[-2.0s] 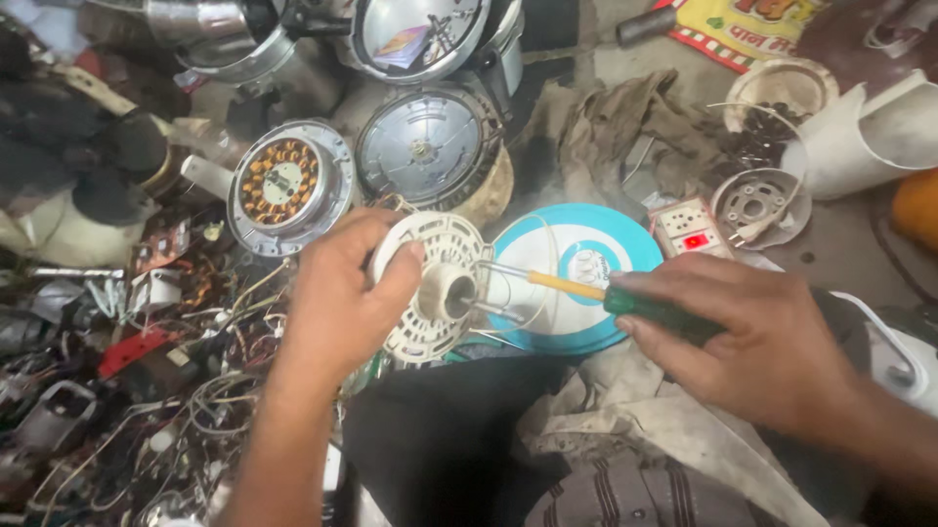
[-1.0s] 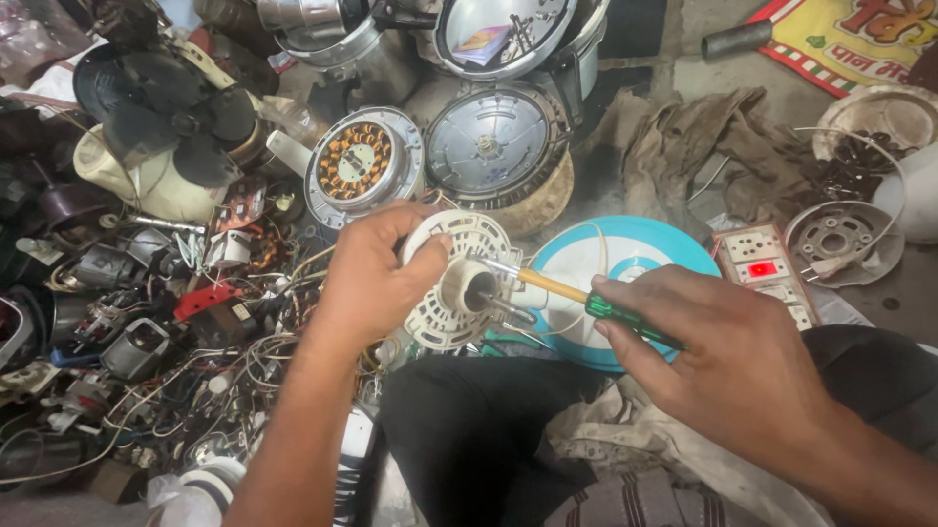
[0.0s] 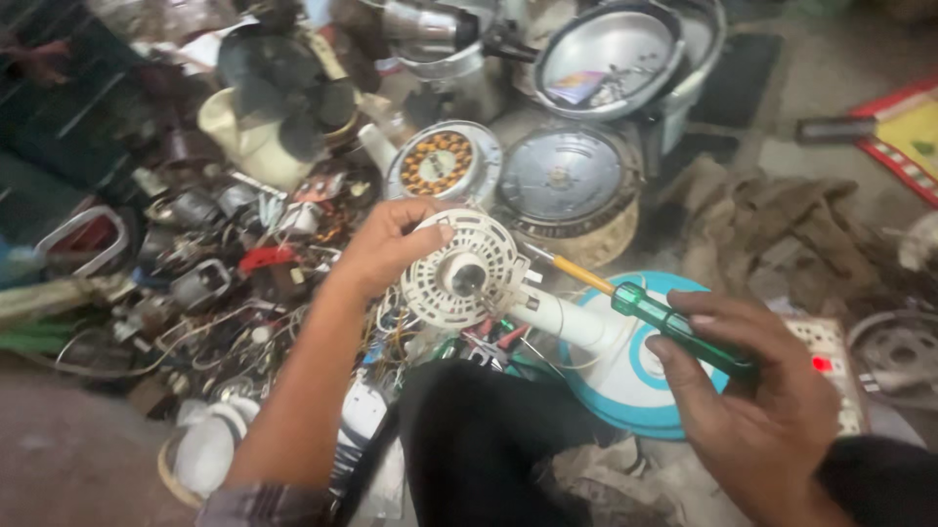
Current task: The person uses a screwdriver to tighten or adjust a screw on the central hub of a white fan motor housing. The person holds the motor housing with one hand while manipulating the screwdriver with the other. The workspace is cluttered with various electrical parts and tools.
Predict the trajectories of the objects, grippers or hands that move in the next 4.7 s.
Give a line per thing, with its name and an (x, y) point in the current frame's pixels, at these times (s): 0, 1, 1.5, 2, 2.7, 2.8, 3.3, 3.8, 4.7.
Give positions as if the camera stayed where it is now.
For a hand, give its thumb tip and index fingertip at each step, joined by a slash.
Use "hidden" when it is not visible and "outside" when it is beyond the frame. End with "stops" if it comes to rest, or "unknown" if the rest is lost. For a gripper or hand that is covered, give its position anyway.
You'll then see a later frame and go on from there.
white table fan with motor housing and turquoise base: (466, 274) (461, 253) (457, 253) (463, 250) (476, 254) stops
green-handled screwdriver with yellow shaft: (633, 302) (562, 291) (550, 285) (573, 283) (530, 250) (528, 247) (528, 240) (527, 241) (580, 219)
left hand: (446, 234)/(460, 229) (445, 203)/(449, 205) (443, 204)/(446, 205) (446, 207)/(444, 209) (469, 209)/(469, 210) (471, 212)/(474, 212) (465, 220)/(468, 215) stops
right hand: (655, 346)/(701, 312) (519, 280)/(529, 245) (511, 270)/(518, 264) (542, 253)/(546, 249) (502, 252)/(493, 223) (503, 246)/(491, 224) (501, 239)/(495, 225) (498, 245)/(492, 229) (547, 208)/(548, 188)

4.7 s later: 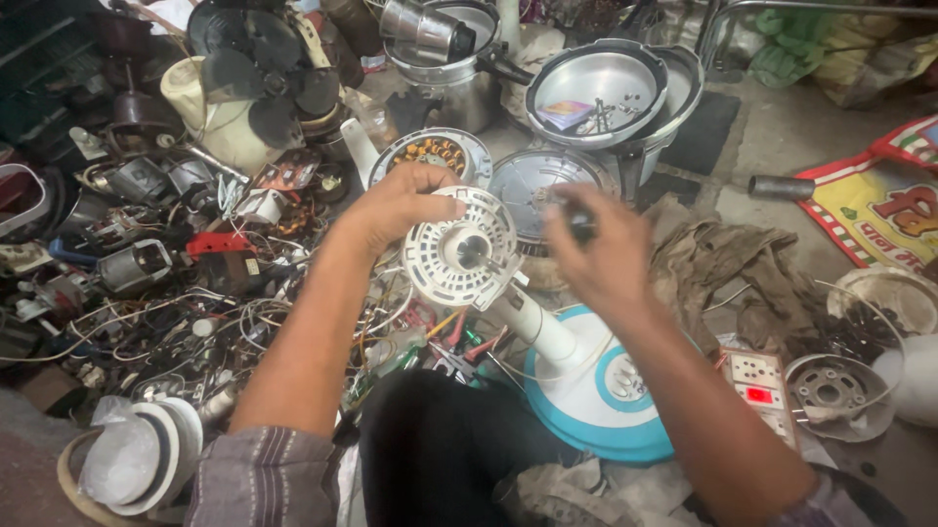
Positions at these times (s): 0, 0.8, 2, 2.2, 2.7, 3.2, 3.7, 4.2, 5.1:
white table fan with motor housing and turquoise base: (465, 250) (473, 252) (476, 249) (476, 248) (483, 249) (484, 250) (483, 251) (482, 251) (490, 249)
green-handled screwdriver with yellow shaft: (580, 224) (594, 262) (584, 264) (576, 274) (590, 256) stops
left hand: (459, 211)/(463, 207) (469, 212)/(476, 207) (474, 213)/(477, 211) (472, 213)/(477, 209) (480, 214)/(480, 211) (480, 218)/(481, 212) (481, 216)/(480, 216) (479, 214)/(477, 216) (485, 210)/(499, 192)
right hand: (550, 209)/(552, 190) (613, 287)/(669, 260) (583, 293)/(653, 254) (575, 305)/(623, 278) (596, 291)/(660, 252) (590, 287)/(647, 261) (595, 284)/(669, 259) (599, 296)/(674, 246) (605, 298)/(659, 258)

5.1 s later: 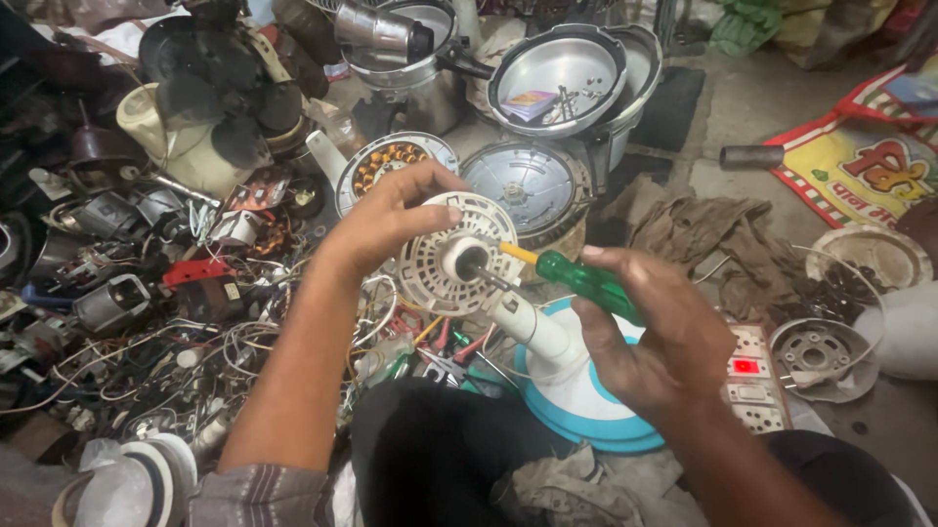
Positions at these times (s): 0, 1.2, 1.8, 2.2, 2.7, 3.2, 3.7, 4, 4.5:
left hand: (453, 219)/(466, 199) (450, 206)/(464, 195) (446, 216)/(463, 200) (446, 216)/(463, 202) (440, 217)/(462, 199) (439, 223)/(468, 192) (440, 218)/(464, 190) (444, 227)/(469, 188) (457, 304)/(418, 208)
right hand: (576, 300)/(620, 258) (567, 300)/(616, 247) (566, 296)/(610, 239) (571, 297)/(627, 238) (577, 280)/(606, 238) (569, 295)/(608, 251) (568, 294)/(619, 256) (576, 295)/(637, 244) (591, 295)/(632, 247)

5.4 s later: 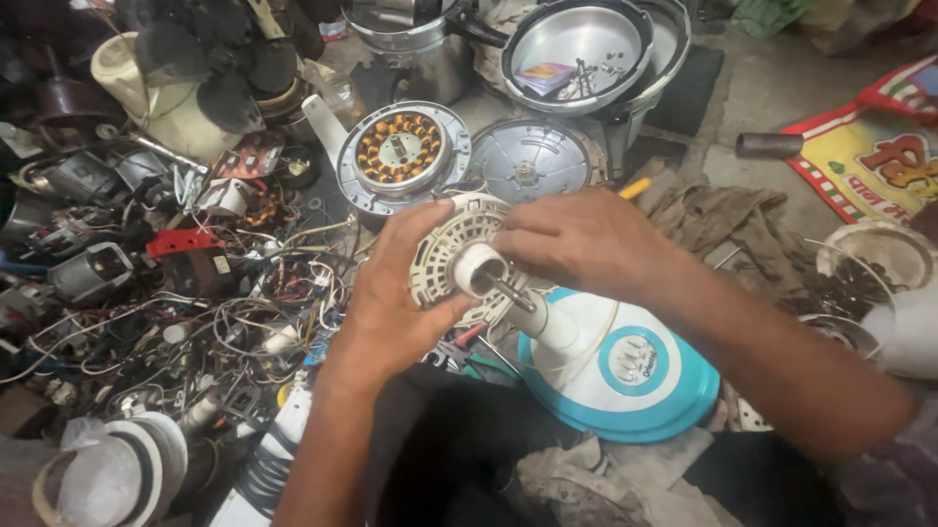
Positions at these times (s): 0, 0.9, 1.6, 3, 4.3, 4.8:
white table fan with motor housing and turquoise base: (471, 263) (393, 247) (384, 258) (383, 257) (378, 266) (380, 270)
green-handled screwdriver with yellow shaft: (627, 193) (541, 320) (557, 331) (552, 332) (432, 246) (431, 254)
left hand: (476, 296)/(448, 202) (413, 276)/(343, 194) (415, 258)/(315, 212) (406, 262)/(315, 214) (401, 282)/(316, 225) (408, 290)/(321, 232)
right hand: (523, 268)/(501, 242) (502, 278)/(504, 272) (526, 284)/(517, 276) (525, 286)/(516, 278) (395, 251)/(391, 238) (395, 253)/(388, 240)

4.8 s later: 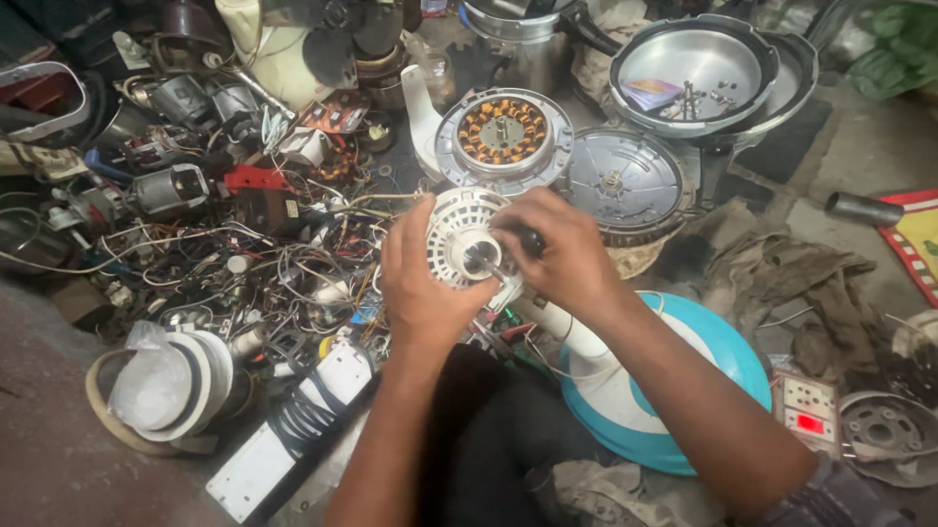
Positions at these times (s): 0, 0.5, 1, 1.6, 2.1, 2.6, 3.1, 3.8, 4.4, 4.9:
green-handled screwdriver with yellow shaft: (532, 243) (561, 241) (531, 255) (527, 259) (537, 258) (552, 249) (689, 216) (619, 252) (609, 258) (597, 262)
right hand: (494, 235)/(492, 220) (529, 233)/(524, 214) (503, 243)/(496, 222) (505, 254)/(496, 228) (511, 247)/(498, 229) (515, 240)/(506, 215) (733, 222)/(800, 194) (638, 272)/(683, 251) (634, 285)/(672, 268) (601, 279)/(652, 250)

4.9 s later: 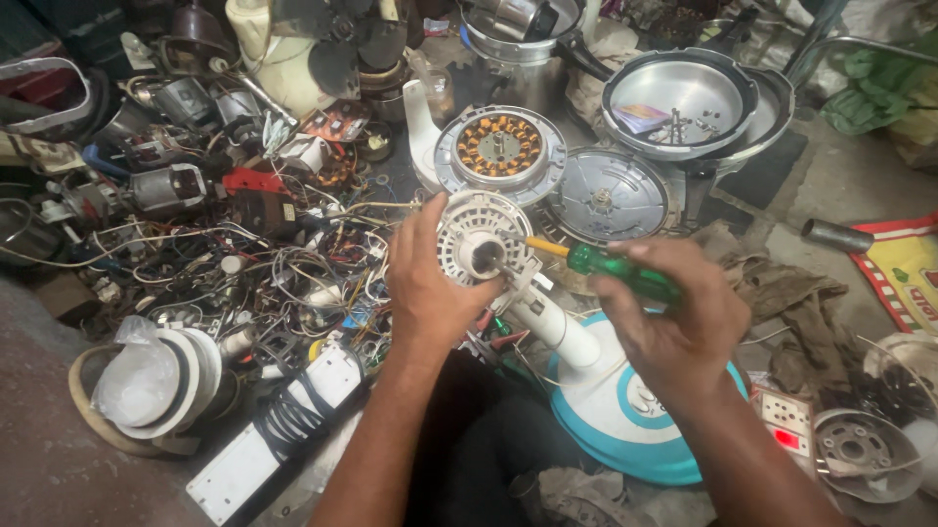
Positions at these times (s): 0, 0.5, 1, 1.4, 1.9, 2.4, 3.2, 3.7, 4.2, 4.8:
green-handled screwdriver with yellow shaft: (589, 261) (582, 238) (571, 248) (573, 245) (582, 246) (586, 253) (594, 235) (600, 237) (591, 242) (614, 247)
right hand: (592, 278)/(639, 250) (587, 253)/(629, 198) (573, 263)/(633, 219) (610, 263)/(663, 203) (608, 272)/(654, 229) (611, 272)/(663, 231) (636, 258)/(707, 166) (641, 244)/(709, 173) (631, 261)/(689, 192) (648, 266)/(656, 232)

